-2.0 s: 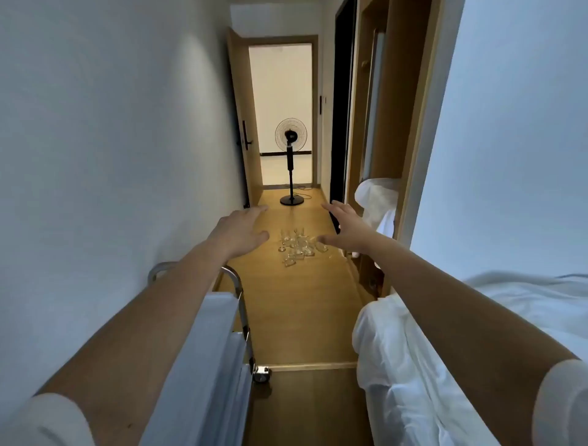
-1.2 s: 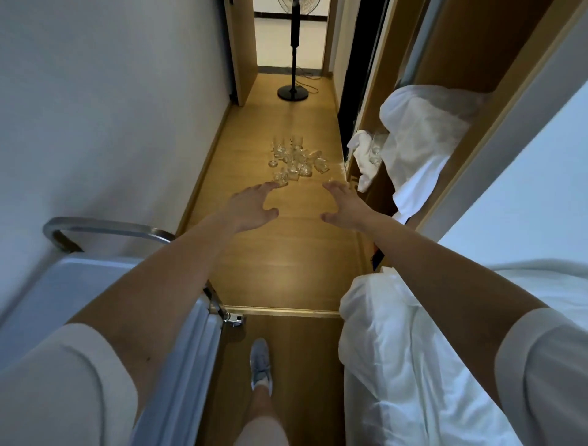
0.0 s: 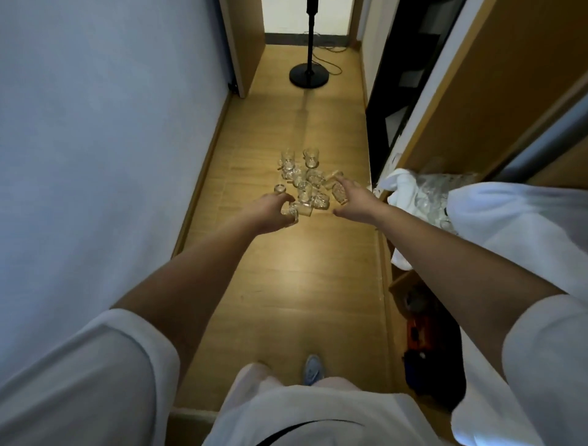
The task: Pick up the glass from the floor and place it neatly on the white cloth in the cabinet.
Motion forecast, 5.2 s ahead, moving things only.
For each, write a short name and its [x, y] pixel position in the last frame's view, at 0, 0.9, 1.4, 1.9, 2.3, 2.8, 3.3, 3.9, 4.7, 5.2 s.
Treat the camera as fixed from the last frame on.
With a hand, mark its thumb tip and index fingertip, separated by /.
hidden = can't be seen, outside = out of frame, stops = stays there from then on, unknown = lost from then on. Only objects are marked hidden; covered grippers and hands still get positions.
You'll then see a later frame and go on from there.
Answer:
tall clear glass: hidden hidden hidden hidden [439, 193] [439, 193] [439, 193] [439, 193] [438, 194] [470, 153]
tall clear glass: hidden hidden hidden hidden hidden hidden [458, 200] [458, 200] [458, 201] [507, 156]
left hand: [295, 215]/[292, 196] [319, 102]/[325, 92] [374, 99]/[381, 95] [447, 122]/[450, 124] [465, 141]/[480, 147] [467, 150]/[482, 160] [441, 171]/[455, 177] [423, 203]/[435, 207] [425, 196]/[423, 199] [469, 156]/[465, 159]
right hand: [331, 210]/[338, 173] [344, 108]/[352, 88] [390, 113]/[391, 109] [468, 137]/[479, 134] [491, 157]/[505, 161] [489, 172]/[503, 178] [467, 190]/[474, 197] [438, 220]/[447, 222] [442, 212]/[440, 216] [491, 176]/[490, 168]

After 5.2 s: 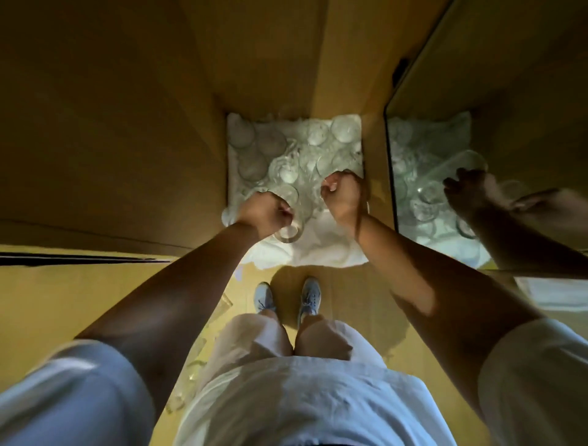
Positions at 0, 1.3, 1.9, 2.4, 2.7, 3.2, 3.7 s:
tall clear glass: [287, 214] [266, 157] [275, 279] [450, 420] outside outside outside
tall clear glass: [334, 182] [338, 155] [368, 305] outside outside outside outside
left hand: [290, 215]/[290, 219] [269, 153]/[271, 160] [285, 277]/[282, 289] [457, 416]/[455, 420] outside outside outside
right hand: [325, 188]/[322, 193] [357, 146]/[337, 148] [378, 276]/[367, 265] [567, 430]/[556, 417] outside outside outside

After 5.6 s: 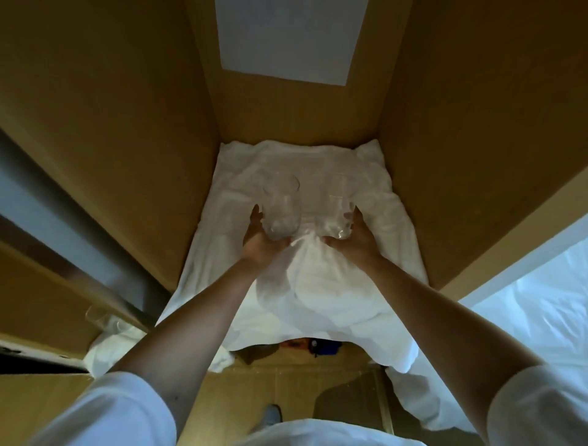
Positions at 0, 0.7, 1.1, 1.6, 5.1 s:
tall clear glass: [281, 208] [286, 202] [260, 178] [250, 166] [234, 142]
tall clear glass: [337, 207] [337, 204] [337, 179] [339, 162] [266, 143]
left hand: [292, 218]/[285, 211] [300, 234]/[267, 211] [267, 213]/[239, 187] [251, 192]/[222, 170] [246, 168]/[227, 163]
right hand: [320, 240]/[348, 207] [312, 235]/[341, 218] [322, 215]/[348, 198] [328, 192]/[356, 178] [278, 174]/[299, 155]

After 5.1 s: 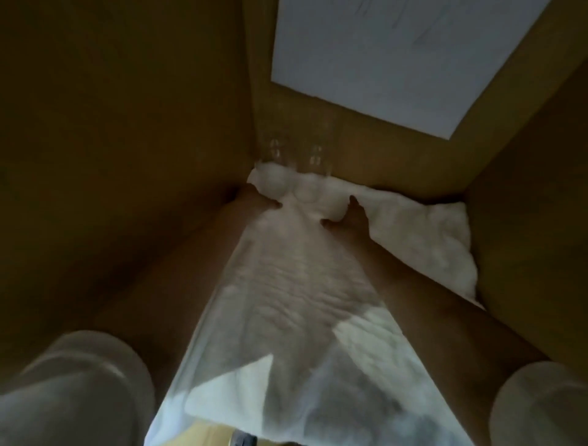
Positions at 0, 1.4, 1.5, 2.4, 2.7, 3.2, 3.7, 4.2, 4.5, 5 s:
tall clear glass: hidden hidden hidden hidden hidden [58, 317] [58, 317] [63, 315] [21, 330] outside
tall clear glass: hidden [148, 334] [148, 334] [148, 334] [148, 334] [148, 334] [148, 334] [147, 332] [132, 344] [100, 318]
left hand: [281, 204]/[260, 189] outside outside outside outside [29, 333]/[48, 312] [92, 329]/[102, 315] [95, 324]/[99, 326] [72, 331]/[79, 330] outside/[6, 309]
right hand: [320, 219]/[352, 197] outside outside outside [12, 367]/[17, 330] [76, 321]/[94, 297] [111, 351]/[123, 335] [117, 345]/[122, 346] [94, 355]/[98, 354] [38, 321]/[37, 322]

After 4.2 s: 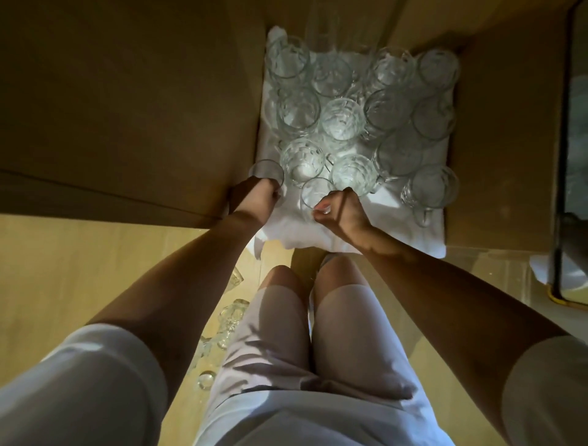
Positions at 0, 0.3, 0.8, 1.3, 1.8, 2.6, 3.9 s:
tall clear glass: [267, 179] [277, 207] hidden hidden hidden hidden hidden
tall clear glass: [317, 196] [329, 212] [383, 170] [479, 310] outside hidden outside
left hand: [276, 192]/[275, 194] [287, 203]/[287, 201] [317, 164]/[307, 157] outside unknown
right hand: [319, 215]/[320, 215] [330, 230]/[330, 229] [407, 175]/[411, 177] outside unknown

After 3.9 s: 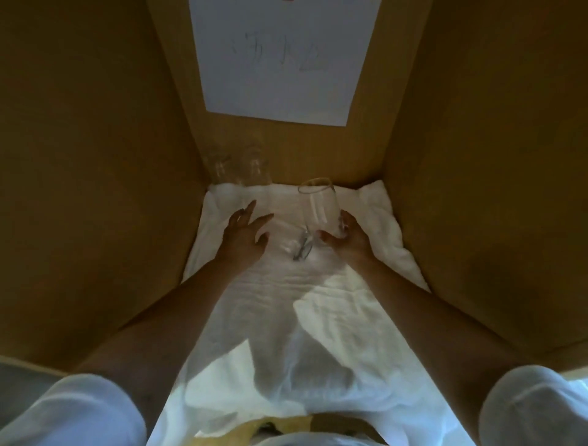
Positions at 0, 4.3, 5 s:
tall clear glass: [287, 239] [293, 176] [293, 176]
tall clear glass: [321, 209] [327, 173] [327, 173]
left hand: [267, 233]/[269, 215] [278, 225]/[268, 209] [221, 326]/[225, 308]
right hand: [315, 232]/[338, 212] [316, 221]/[341, 205] [258, 310]/[261, 285]

